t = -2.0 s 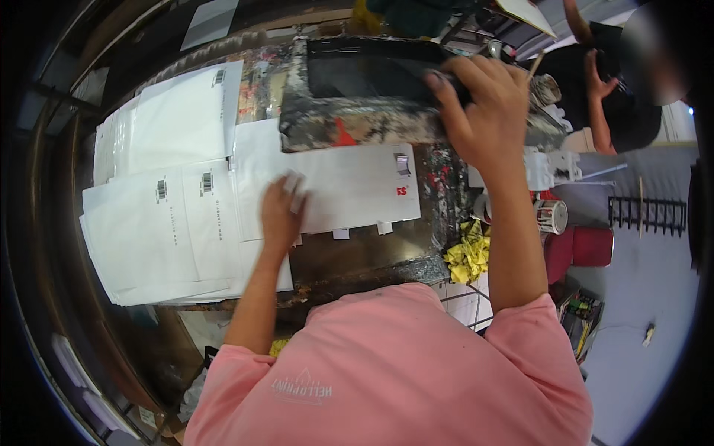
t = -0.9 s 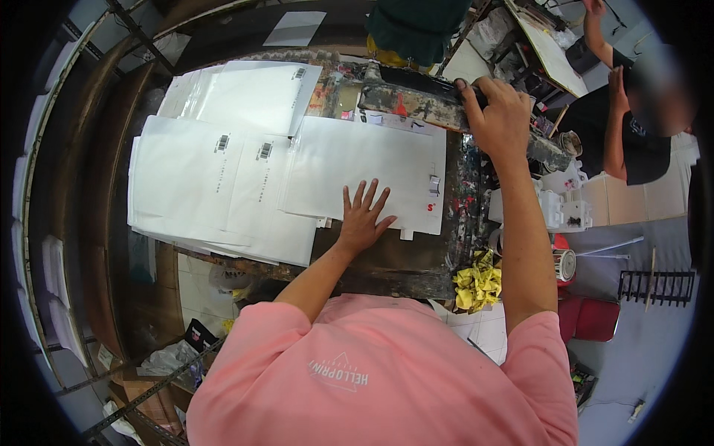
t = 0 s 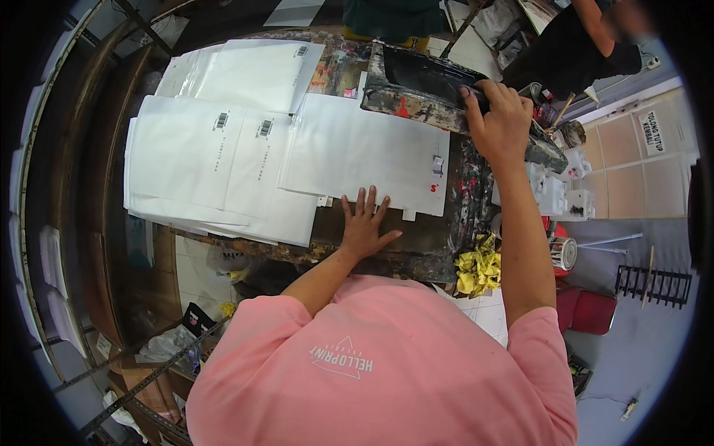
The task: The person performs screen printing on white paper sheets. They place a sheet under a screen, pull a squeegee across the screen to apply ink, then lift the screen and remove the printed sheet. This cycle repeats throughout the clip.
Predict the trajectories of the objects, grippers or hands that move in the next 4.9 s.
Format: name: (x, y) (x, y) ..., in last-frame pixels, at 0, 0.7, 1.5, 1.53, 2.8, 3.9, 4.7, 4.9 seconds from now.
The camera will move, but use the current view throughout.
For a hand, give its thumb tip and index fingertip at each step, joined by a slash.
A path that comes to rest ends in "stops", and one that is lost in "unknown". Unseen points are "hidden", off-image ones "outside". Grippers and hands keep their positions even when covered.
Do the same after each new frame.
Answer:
ink-stained screen printing frame: (446, 98) (466, 109) (430, 129) (429, 128) (431, 133) (422, 133) (457, 108) (458, 103)
small black squeegee: (486, 98) (474, 132) (436, 151) (436, 142) (424, 187) (427, 130) (462, 109) (468, 97)
white sheet: (366, 154) (324, 140) stops
left hand: (399, 233)/(387, 197) (362, 138)/(389, 133) (346, 188)/(368, 200) (346, 189)/(366, 201) (343, 185)/(366, 203) (337, 194)/(358, 218) (373, 232)/(372, 219) (379, 230)/(379, 221)
right hand: (462, 92)/(481, 87) (442, 125)/(468, 107) (438, 162)/(431, 146) (437, 152)/(431, 135) (418, 196)/(410, 179) (424, 142)/(416, 128) (437, 102)/(462, 105) (441, 91)/(466, 94)

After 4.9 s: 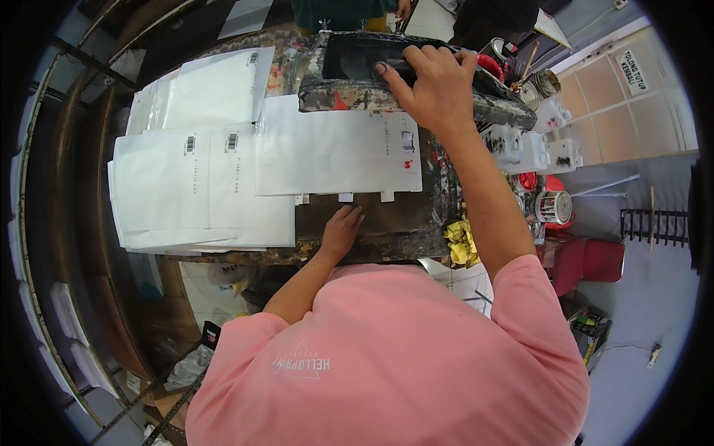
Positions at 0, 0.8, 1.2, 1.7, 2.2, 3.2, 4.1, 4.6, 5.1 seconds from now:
ink-stained screen printing frame: (402, 78) (395, 77) (399, 66) (390, 49) (381, 42) (388, 41) (409, 49) (395, 98) (390, 115)
small black squeegee: (411, 69) (417, 67) (415, 55) (420, 39) (422, 28) (415, 33) (414, 38) (407, 130) (393, 179)
white sheet: (337, 148) (337, 148) (337, 148) (328, 143) (212, 105) (213, 89) stops
white sheet: hidden hidden hidden hidden (328, 143) (328, 143) (342, 143) (289, 131) (289, 131)
left hand: (362, 217)/(360, 208) (285, 309)/(281, 312) (319, 209)/(292, 187) (328, 173)/(296, 151) (151, 121)/(131, 104) (271, 145)/(268, 138) (366, 190)/(362, 168) (289, 168)/(335, 166) (299, 181)/(325, 205)
right hand: (381, 71)/(410, 67) (388, 65)/(413, 58) (384, 54)/(413, 50) (392, 33)/(417, 30) (397, 26)/(416, 21) (383, 32)/(412, 30) (378, 31)/(409, 29) (399, 143)/(397, 114) (385, 190)/(379, 178)

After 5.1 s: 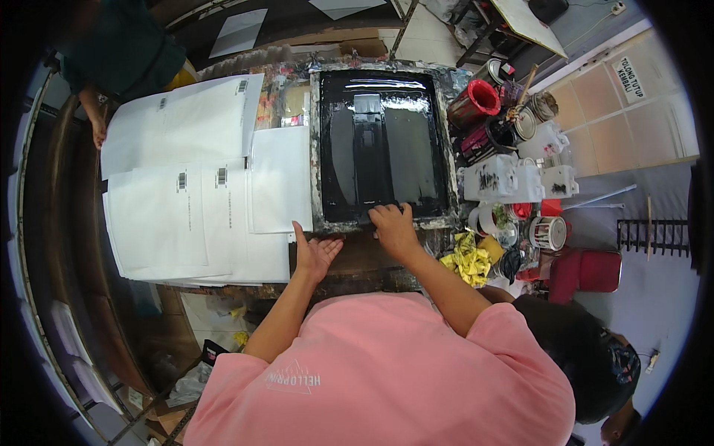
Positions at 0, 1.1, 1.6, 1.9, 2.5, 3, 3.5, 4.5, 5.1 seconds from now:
ink-stained screen printing frame: (382, 147) (380, 136) (380, 97) (375, 88) (382, 77) (365, 67) (401, 81) (415, 91) (398, 115)
small black squeegee: (385, 214) (403, 168) (411, 88) (412, 70) (415, 63) (409, 55) (401, 47) (394, 62) (399, 126)
white sheet: (281, 181) (281, 181) (281, 181) (304, 181) (211, 121) (193, 127) (210, 118) stops
white sheet: hidden hidden hidden hidden (314, 172) (314, 172) (332, 182) (333, 180) (278, 181)
left hand: (292, 220)/(318, 237) (283, 214)/(323, 198) (313, 238)/(278, 220) (314, 233)/(278, 215) (180, 162)/(152, 149) (161, 158)/(138, 150) (352, 221)/(350, 200) (371, 214)/(367, 191) (307, 197)/(325, 166)
right hand: (378, 226)/(371, 214) (388, 180)/(394, 156) (378, 89)/(406, 74) (377, 68)/(409, 62) (379, 60)/(410, 54) (373, 57)/(405, 46) (371, 48)/(408, 51) (358, 63)/(397, 57) (367, 125)/(401, 75)

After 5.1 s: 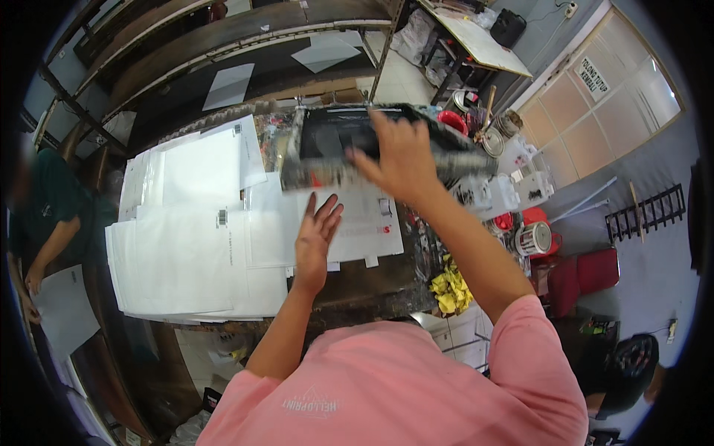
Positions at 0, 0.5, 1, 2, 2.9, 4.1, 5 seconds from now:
ink-stained screen printing frame: (377, 145) (365, 181) (365, 181) (365, 187) (393, 137) (368, 126) (433, 131)
small black squeegee: (379, 154) (362, 150) (366, 189) (354, 162) (383, 149) (397, 108) hidden
white sheet: (324, 221) (324, 221) (324, 221) (324, 221) (324, 221) (313, 221) (175, 259)
left hand: (304, 222)/(319, 199) (298, 266)/(323, 272) (298, 269)/(319, 277) (300, 267)/(315, 286) (315, 227)/(306, 214) (316, 253)/(278, 239) (153, 278)/(130, 280)
right hand: (352, 155)/(377, 111) (362, 157)/(353, 146) (367, 194)/(357, 186) (351, 170)/(344, 162) (354, 154)/(381, 143) (369, 111)/(394, 109) (364, 90)/(397, 95)

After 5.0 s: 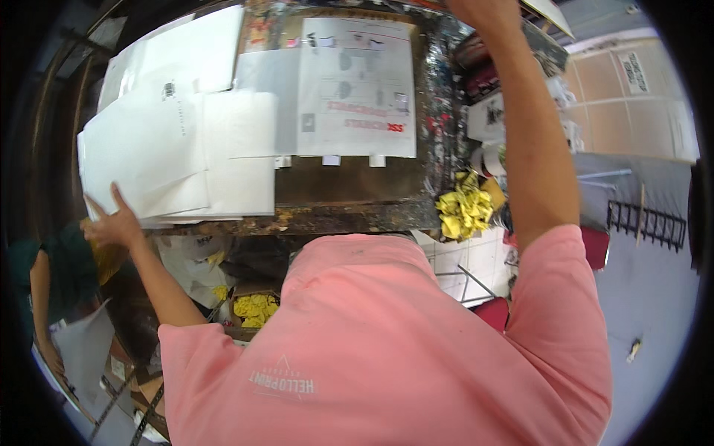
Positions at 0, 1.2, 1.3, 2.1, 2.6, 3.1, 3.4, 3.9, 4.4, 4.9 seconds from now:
ink-stained screen printing frame: (491, 22) (427, 1) (423, 7) (379, 79) (380, 71) (426, 11) outside outside (419, 7) (397, 3)
small black squeegee: hidden outside outside (384, 140) (378, 78) (427, 8) outside outside outside outside
white sheet: (145, 156) (119, 310) stops
white sheet: (329, 106) (331, 105) (272, 97) (272, 97) (272, 97) (272, 97) (272, 97) (284, 79) (126, 177) hidden
left hand: (123, 184)/(98, 193) (377, 151)/(346, 103) (375, 142)/(341, 97) (279, 153)/(309, 177) (280, 157)/(316, 169) (272, 83)/(307, 56) (298, 168)/(265, 143) (236, 124)/(216, 113) (128, 201)/(111, 204) (273, 152)/(251, 138)
right hand: outside outside outside (373, 153)/(367, 137) (378, 85)/(370, 76) (397, 6)/(428, 4) outside outside outside outside

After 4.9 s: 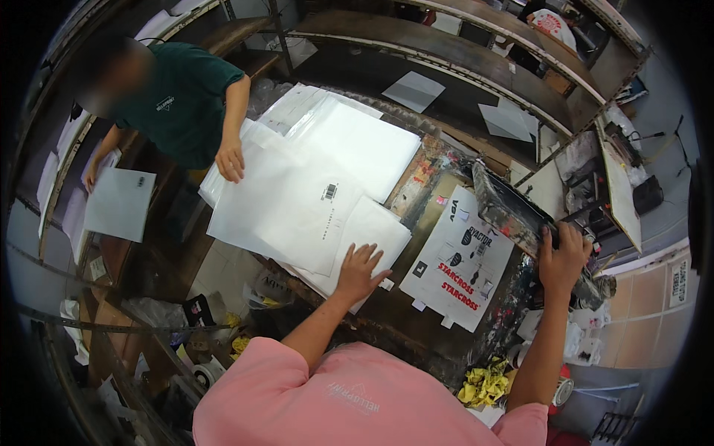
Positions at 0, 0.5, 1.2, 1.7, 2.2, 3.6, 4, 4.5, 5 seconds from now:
ink-stained screen printing frame: (530, 229) (523, 215) (522, 214) (544, 257) (545, 238) (557, 220) (549, 237) stops
small black squeegee: (558, 236) (558, 239) (549, 244) (539, 244) (548, 239) (577, 208) (559, 220) (550, 224) (556, 222)
bunch of blank white sheets: hidden (310, 202) (283, 210) (318, 199) (287, 193) (454, 260) (431, 263) (424, 260) (423, 255)
left hand: (388, 271)/(380, 250) (313, 180)/(305, 161) (240, 158)/(235, 142) (241, 154)/(232, 139) (243, 155)/(243, 138) (404, 204)/(391, 180) (388, 221)/(385, 199) (376, 209)/(374, 196) (379, 204)/(378, 191)
right hand: (546, 230)/(559, 226) (551, 236)/(561, 227) (531, 241)/(547, 235) (525, 236)/(541, 247) (532, 229)/(549, 238) (563, 195)/(574, 198) (544, 209)/(560, 218) (538, 213)/(555, 218) (547, 213)/(559, 219)

